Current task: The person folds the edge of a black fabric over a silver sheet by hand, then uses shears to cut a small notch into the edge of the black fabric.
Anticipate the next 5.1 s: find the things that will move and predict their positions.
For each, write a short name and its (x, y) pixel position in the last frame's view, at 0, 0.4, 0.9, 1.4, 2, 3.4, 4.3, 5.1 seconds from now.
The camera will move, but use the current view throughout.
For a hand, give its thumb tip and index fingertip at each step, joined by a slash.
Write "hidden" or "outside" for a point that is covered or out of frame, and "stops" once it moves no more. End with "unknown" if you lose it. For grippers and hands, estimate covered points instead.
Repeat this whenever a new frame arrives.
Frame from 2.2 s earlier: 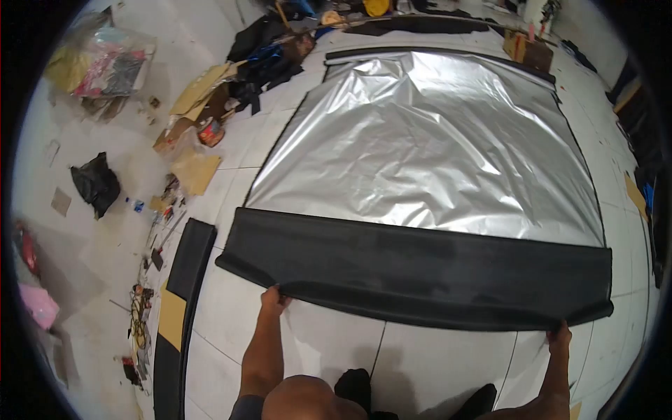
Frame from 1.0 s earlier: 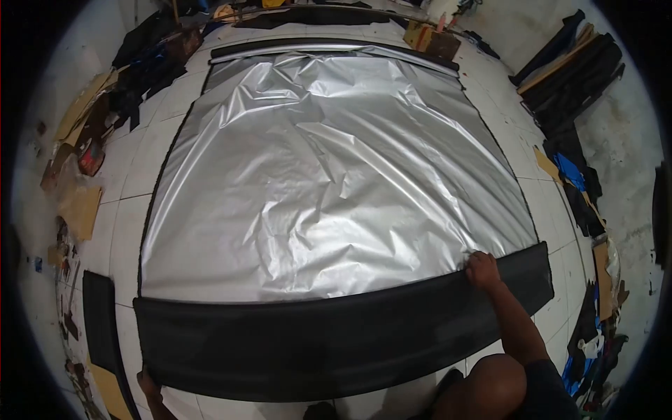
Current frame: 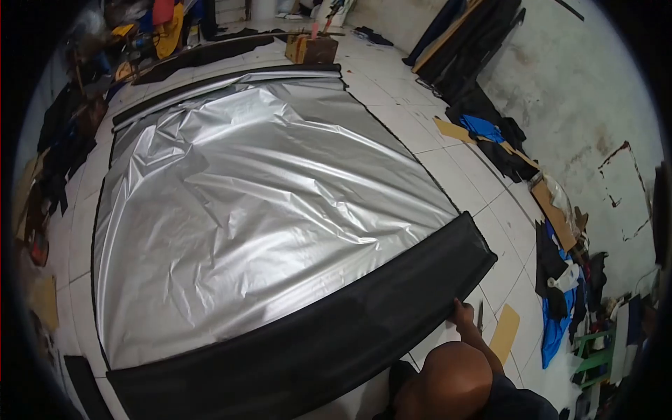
black fabric with silver backing: (326, 341) (323, 353) (318, 361) (321, 321) (291, 324) (301, 363) (286, 360) (280, 357)
left hand: (188, 419)/(190, 419) outside (136, 395)/(118, 387) (228, 406)/(198, 397) (191, 402)/(172, 402) outside (154, 409)/(139, 407) outside/(168, 419)
right hand: (456, 297)/(455, 304) (483, 279)/(476, 284) (471, 242)/(479, 238) (405, 315)/(413, 295) (427, 295)/(434, 287) (458, 295)/(452, 293) (472, 267)/(466, 267) (459, 292)/(449, 289)

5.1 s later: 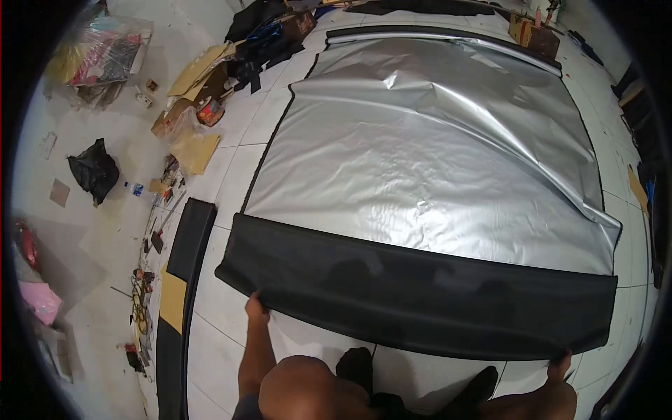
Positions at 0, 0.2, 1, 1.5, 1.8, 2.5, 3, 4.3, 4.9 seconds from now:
black fabric with silver backing: (415, 296) (433, 300) (538, 305) (543, 308) (502, 310) (414, 312) (448, 340) (432, 267) (389, 282)
left hand: (257, 291)/(261, 287) (242, 290)/(238, 284) (421, 257)/(424, 251) (420, 261)/(423, 252) (301, 282)/(297, 274) (254, 310)/(255, 311) (243, 255)/(229, 251) (283, 275)/(284, 272) (242, 277)/(244, 281)
right hand: (568, 347)/(564, 339) (556, 357)/(564, 346) (603, 341)/(602, 345) (606, 341)/(604, 351) (576, 353)/(576, 361) (578, 354)/(574, 351) (611, 320)/(618, 323) (558, 320)/(553, 320) (558, 331)/(557, 335)

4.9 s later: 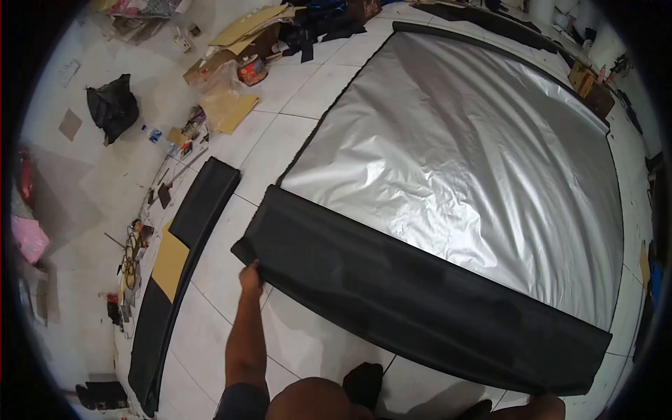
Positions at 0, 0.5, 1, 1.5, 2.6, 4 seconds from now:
black fabric with silver backing: (420, 302) (425, 307) (449, 330) (458, 334) (471, 357) (517, 275)
left hand: (258, 261)/(258, 265) (233, 251)/(233, 245) (236, 247)/(232, 253) (234, 250)/(231, 255) (281, 290)/(287, 288) (402, 277)/(400, 250)
right hand: (550, 380)/(546, 384) (547, 387)/(558, 393) (546, 325)/(551, 316) (558, 363)/(569, 360) (549, 415)/(543, 413) (550, 336)/(564, 326)

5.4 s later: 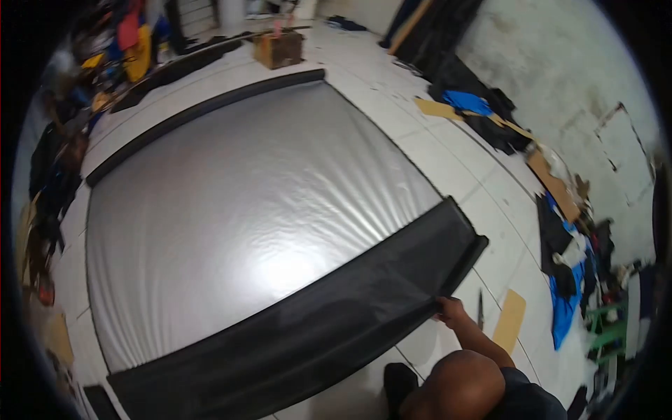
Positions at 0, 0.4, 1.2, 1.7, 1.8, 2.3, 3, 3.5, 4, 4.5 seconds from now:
black fabric with silver backing: (315, 328) (365, 305) (391, 283) (391, 287) (381, 296) (291, 354) (293, 374) (297, 385) (263, 328) (277, 294)
left hand: (174, 419)/(179, 415) (169, 372)/(159, 367) (241, 329)/(239, 323) (247, 330)/(244, 323) (248, 329)/(244, 321) outside outside outside (202, 394)/(176, 382) (199, 373)/(176, 362)
right hand: (438, 298)/(436, 300) (474, 261)/(472, 270) (487, 245)/(487, 251) (488, 246)/(487, 252) (486, 245)/(491, 250) (447, 301)/(445, 300) (465, 293)/(459, 295) (493, 251)/(487, 247) (385, 291)/(394, 270) (355, 291)/(361, 267)

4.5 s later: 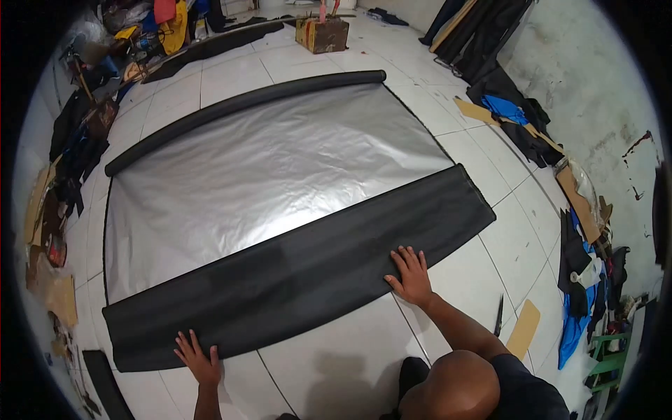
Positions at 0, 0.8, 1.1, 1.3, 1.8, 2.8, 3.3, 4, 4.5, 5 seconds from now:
black fabric with silver backing: (310, 273) (284, 282) (290, 280) (308, 293) (347, 305) (325, 326) (307, 323) (330, 352) (322, 333) (299, 280)
left hand: (213, 347)/(190, 333) (165, 364)/(172, 367) (166, 367)/(167, 361) (173, 381)/(173, 375) (219, 346)/(208, 335) (207, 392)/(189, 395) (165, 401)/(171, 396) outside (120, 384)/(113, 381) (210, 360)/(185, 345)
right hand: (388, 278)/(396, 254) (446, 261)/(446, 269) (451, 257)/(445, 259) (456, 270)/(451, 273) (483, 266)/(480, 278) (500, 251)/(508, 253) (461, 294)/(457, 298) (492, 291)/(486, 292) (518, 218)/(516, 216) (398, 281)/(405, 260)

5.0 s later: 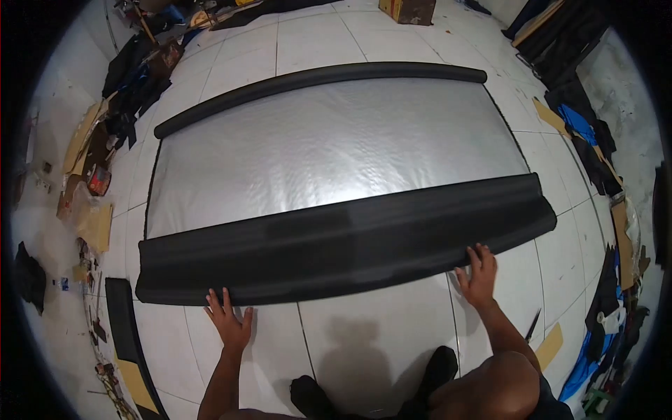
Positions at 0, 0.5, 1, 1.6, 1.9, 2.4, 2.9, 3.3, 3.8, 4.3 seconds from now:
black fabric with silver backing: (352, 244) (358, 232) (356, 230) (338, 276) (336, 280) (345, 290) (298, 291) stops
left hand: (248, 309)/(225, 289) (218, 291)/(202, 286) (188, 292)/(193, 288) (201, 333)/(203, 330) (162, 333)/(166, 335) (161, 334)/(162, 334) (171, 370)/(164, 376) (172, 370)/(162, 377) (171, 370)/(160, 377) (173, 368)/(166, 372)
right hand: (462, 267)/(473, 248) (471, 249)/(482, 243) (493, 239)/(489, 242) (511, 247)/(514, 244) (506, 237)/(513, 225) (435, 202)/(430, 189) (363, 213)/(343, 200) (208, 304)/(189, 280) (213, 316)/(195, 286) (216, 311)/(199, 286)

